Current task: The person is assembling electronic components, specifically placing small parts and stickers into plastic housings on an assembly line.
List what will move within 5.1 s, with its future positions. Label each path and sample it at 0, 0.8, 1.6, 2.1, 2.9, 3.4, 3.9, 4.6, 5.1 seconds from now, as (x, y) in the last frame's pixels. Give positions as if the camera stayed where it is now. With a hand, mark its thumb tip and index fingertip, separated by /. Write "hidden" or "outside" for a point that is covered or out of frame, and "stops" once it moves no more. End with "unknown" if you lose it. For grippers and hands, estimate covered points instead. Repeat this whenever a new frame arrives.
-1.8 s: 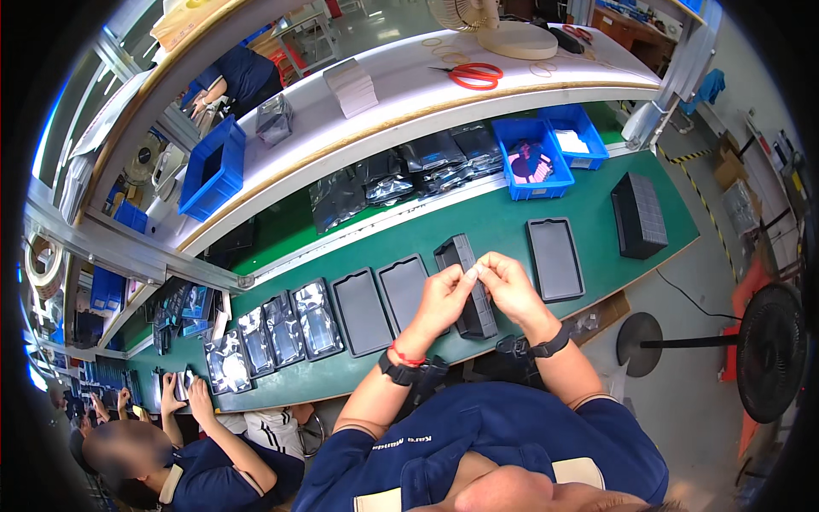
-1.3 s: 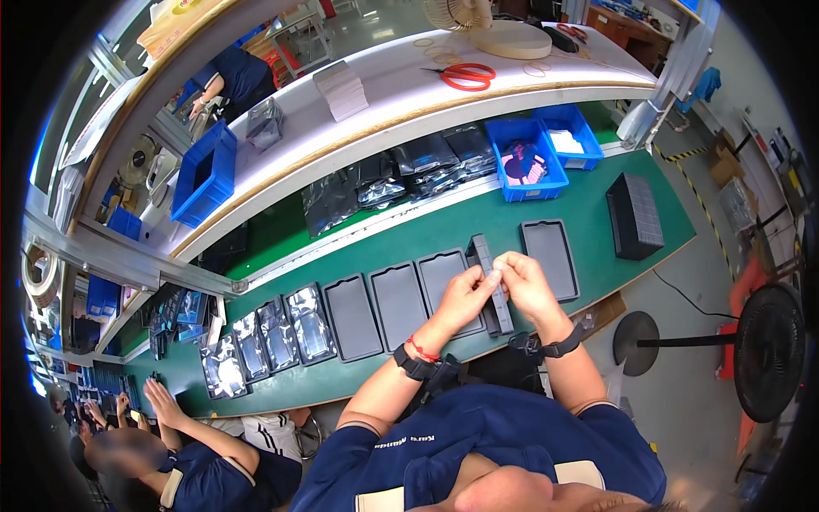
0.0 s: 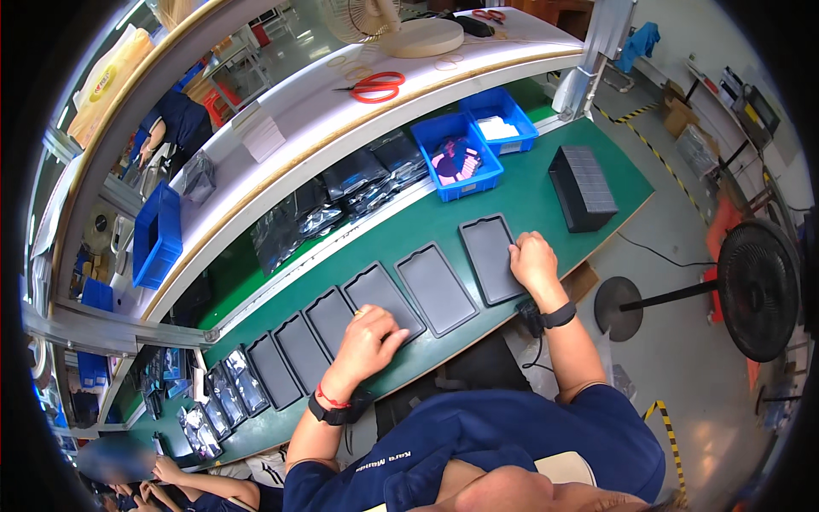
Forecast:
black plastic tray: (493, 259) (521, 235) (514, 241) stops
black plastic tray: hidden (530, 238) (561, 219) (551, 212) (546, 221) stops
bunch of pink and purple stickers: (454, 161) (454, 161) (454, 161) (454, 161) (450, 163) (476, 146) (419, 204) (286, 423) (294, 395)
left hand: (409, 335)/(395, 337) (479, 240)/(473, 258) (538, 262)/(527, 258) (503, 314)/(495, 285) (367, 338)/(327, 322) (343, 342)/(304, 339) (363, 324)/(363, 304) (291, 418)/(292, 406) (294, 390)/(298, 379)
right hand: (507, 249)/(522, 245) (536, 231)/(536, 234) (578, 200)/(571, 209) (517, 246)/(540, 206) (455, 174)/(442, 148) (468, 159)/(456, 138) (423, 188)/(419, 177) (270, 351)/(261, 340) (312, 349)/(308, 336)

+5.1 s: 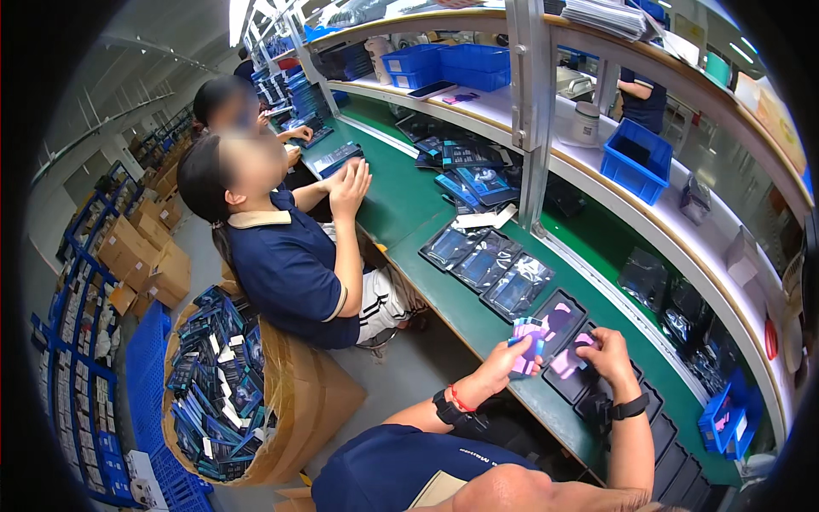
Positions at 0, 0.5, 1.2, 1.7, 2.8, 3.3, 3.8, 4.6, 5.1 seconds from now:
bunch of pink and purple stickers: (527, 346) (565, 377) (601, 394) (628, 422) (662, 470) (715, 404) (719, 414) stops
bunch of white paper cards: (741, 427) (741, 427) (741, 427) (741, 427) (741, 427) (741, 427) (735, 423) (731, 429) (634, 403)
left hand: (532, 345)/(540, 344) (566, 374)/(570, 370) (603, 403)/(608, 393) (627, 432)/(635, 422) (657, 482)/(665, 471) (717, 409)/(722, 391) (711, 420)/(731, 388) (680, 424)/(689, 408) (635, 404)/(640, 404)
right hand: (577, 354)/(585, 346) (595, 383)/(605, 365) (633, 416)/(648, 409) (647, 447)/(654, 454) (669, 477)/(673, 480) (667, 501)/(677, 503) (733, 418)/(736, 425) (733, 427)/(739, 422) (643, 405)/(647, 395)

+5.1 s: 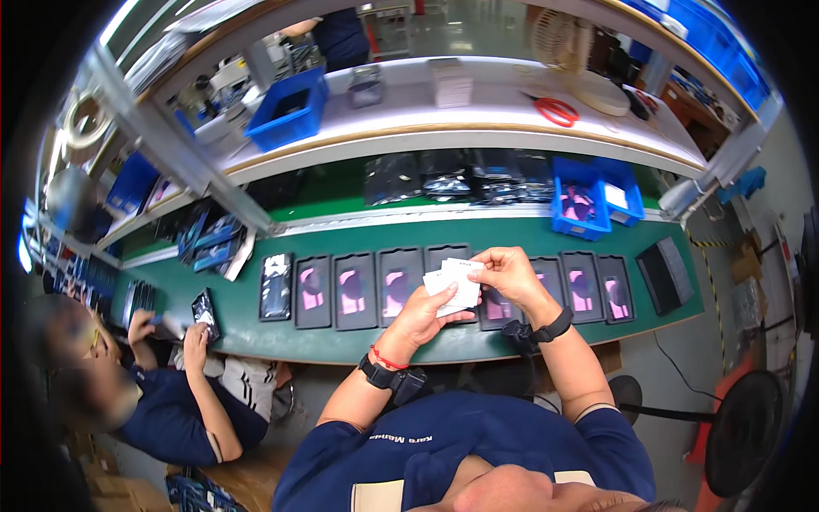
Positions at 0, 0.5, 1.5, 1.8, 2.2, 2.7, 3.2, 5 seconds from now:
bunch of white paper cards: (454, 284) (311, 338) (321, 325) (347, 312) (361, 306) (410, 299) (463, 295) hidden
left hand: (455, 285)/(467, 277) (314, 331)/(321, 321) (326, 322)/(326, 312) (353, 311)/(355, 300) (368, 306)/(366, 294) (423, 303)/(426, 287) (464, 296)/(468, 289) (448, 238)/(447, 227)
right hand: (470, 276)/(467, 265) (337, 274)/(336, 267) (359, 289)/(380, 281) (381, 278)/(388, 276) (405, 277)/(421, 268) (457, 285)/(471, 271) (504, 289)/(504, 294) (607, 302)/(621, 287)

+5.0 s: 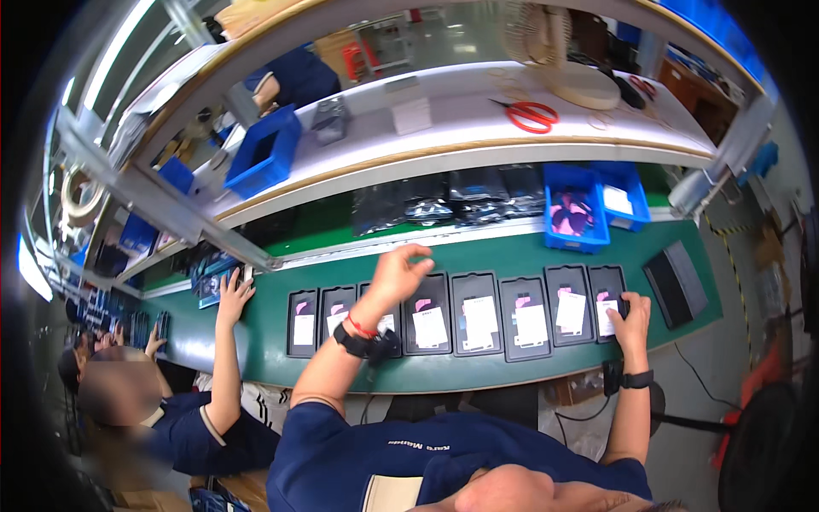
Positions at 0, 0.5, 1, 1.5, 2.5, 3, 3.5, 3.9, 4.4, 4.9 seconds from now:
black plastic tray: (608, 302) (577, 299) stops
screen in anti-static bag: (377, 207) (359, 216) (295, 272) (272, 327) hidden hidden hidden hidden hidden hidden
screen in anti-static bag: hidden hidden (320, 220) (242, 265) (238, 328) stops
screen in anti-static bag: hidden hidden hidden hidden (379, 211) (364, 220) (331, 326) (336, 336) stops
screen in anti-static bag: hidden hidden hidden hidden hidden (404, 200) (382, 310) (377, 318) stops
left hand: (429, 266)/(427, 254) (368, 235)/(381, 201) (293, 294)/(296, 273) (302, 362)/(282, 331) (354, 239)/(348, 238) (347, 199)/(346, 192) (342, 324)/(336, 298) (350, 319)/(350, 314) (358, 229)/(363, 213) (357, 225)/(363, 200)
right hand: (611, 314)/(625, 296) (507, 299)/(510, 269) (383, 235)/(360, 209) (338, 270)/(334, 261) (391, 198)/(392, 178) (405, 221)/(406, 207) (368, 368)/(386, 328) (379, 306)/(393, 297) (391, 224)/(389, 188) (380, 235)/(373, 191)

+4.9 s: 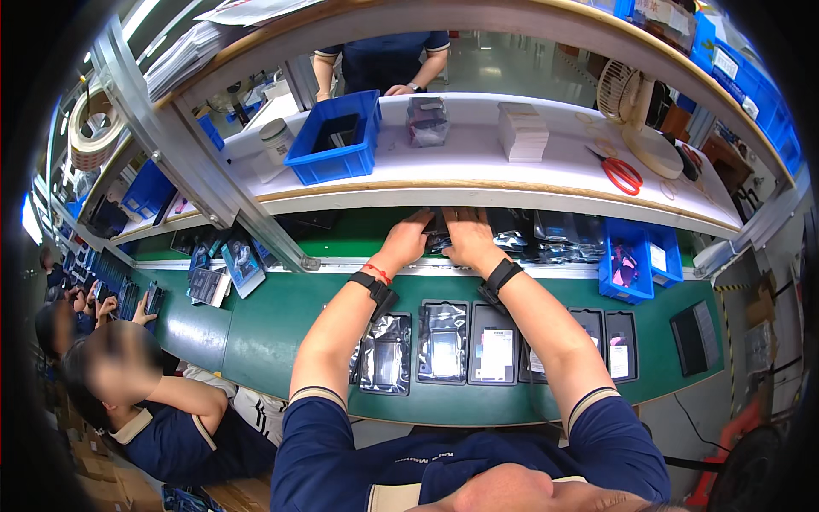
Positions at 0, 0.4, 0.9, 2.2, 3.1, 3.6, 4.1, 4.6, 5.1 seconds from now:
black plastic tray: (589, 337) (589, 337) (589, 337) (589, 337) (589, 337) (589, 337) (589, 337) (589, 337) (506, 336)
black plastic tray: (621, 346) (621, 346) (621, 346) (621, 346) (621, 346) (621, 346) (621, 346) (603, 341) (545, 341)
screen in anti-static bag: (436, 232) (419, 272) (496, 344) stops
screen in anti-static bag: hidden (431, 222) (411, 231) (407, 229) (457, 243) (530, 333) (416, 329) stops
screen in anti-static bag: hidden hidden hidden hidden (405, 232) (401, 224) (400, 218) (455, 260) (509, 334)
left hand: (420, 235)/(432, 211) (399, 308)/(413, 283) (512, 385)/(506, 352) (402, 312)/(400, 297) (413, 255)/(410, 223) (392, 254)/(404, 227) (391, 242)/(403, 234) (433, 260)/(429, 260) (504, 366)/(507, 357)
right hand: (445, 251)/(446, 204) (442, 239)/(437, 232) (424, 262)/(397, 246) (406, 245)/(393, 238) (463, 263)/(459, 250) (506, 380)/(535, 344) (525, 381)/(556, 336) (600, 360)/(624, 343) (548, 360)/(567, 344)

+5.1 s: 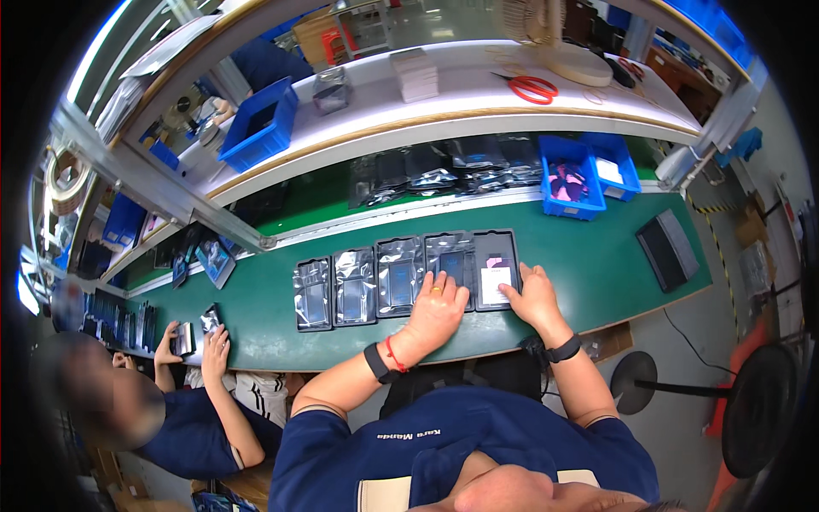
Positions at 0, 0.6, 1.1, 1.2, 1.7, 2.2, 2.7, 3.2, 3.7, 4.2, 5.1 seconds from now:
black plastic tray: (314, 294) (314, 294) (314, 294) (314, 294) (257, 303) hidden hidden hidden hidden hidden hidden
black plastic tray: (354, 285) (354, 285) (354, 285) (354, 285) (287, 294) (211, 314) (217, 319) stops
black plastic tray: (399, 275) (399, 275) (399, 275) (399, 275) (321, 290) (237, 308) stops
black plastic tray: (449, 269) (405, 278) (405, 278) (405, 278) (355, 285) (270, 301) stops
black plastic tray: (494, 269) (456, 284) (456, 284) (456, 284) (397, 276) (303, 290) stops
stack of black trays: (668, 250) (668, 250) (668, 250) (668, 250) (668, 250) (668, 250) (653, 257) (614, 271) (547, 263) (481, 285) (445, 290)
screen in anti-static bag: (314, 294) (314, 294) (314, 294) (314, 294) (257, 303) hidden hidden hidden hidden hidden hidden
screen in anti-static bag: (354, 285) (354, 285) (354, 285) (354, 285) (287, 294) (211, 314) (217, 319) stops
screen in anti-static bag: (399, 275) (399, 275) (399, 275) (399, 275) (321, 290) (237, 308) stops
screen in anti-static bag: (449, 266) (405, 276) (405, 276) (405, 276) (355, 285) (270, 301) stops
screen in anti-static bag: (376, 177) (373, 180) (401, 222) (448, 248) (396, 273) (303, 290) stops
left hand: (455, 300)/(455, 290) (437, 319)/(418, 286) (438, 317)/(419, 284) (435, 318)/(416, 283) (316, 314)/(280, 298) (233, 318)/(214, 310) (475, 298)/(475, 279) (616, 300)/(610, 298) (550, 307)/(542, 298) (491, 307)/(485, 280) (426, 292)/(423, 306)
right hand: (504, 289)/(523, 270) (371, 201)/(363, 182) (427, 240)/(407, 220) (470, 273)/(451, 246) (395, 341)/(398, 285) (396, 281)/(392, 249) (654, 243)/(669, 248) (624, 257)/(631, 274) (607, 266)/(612, 270) (494, 286)/(503, 295) (454, 281)/(463, 290)

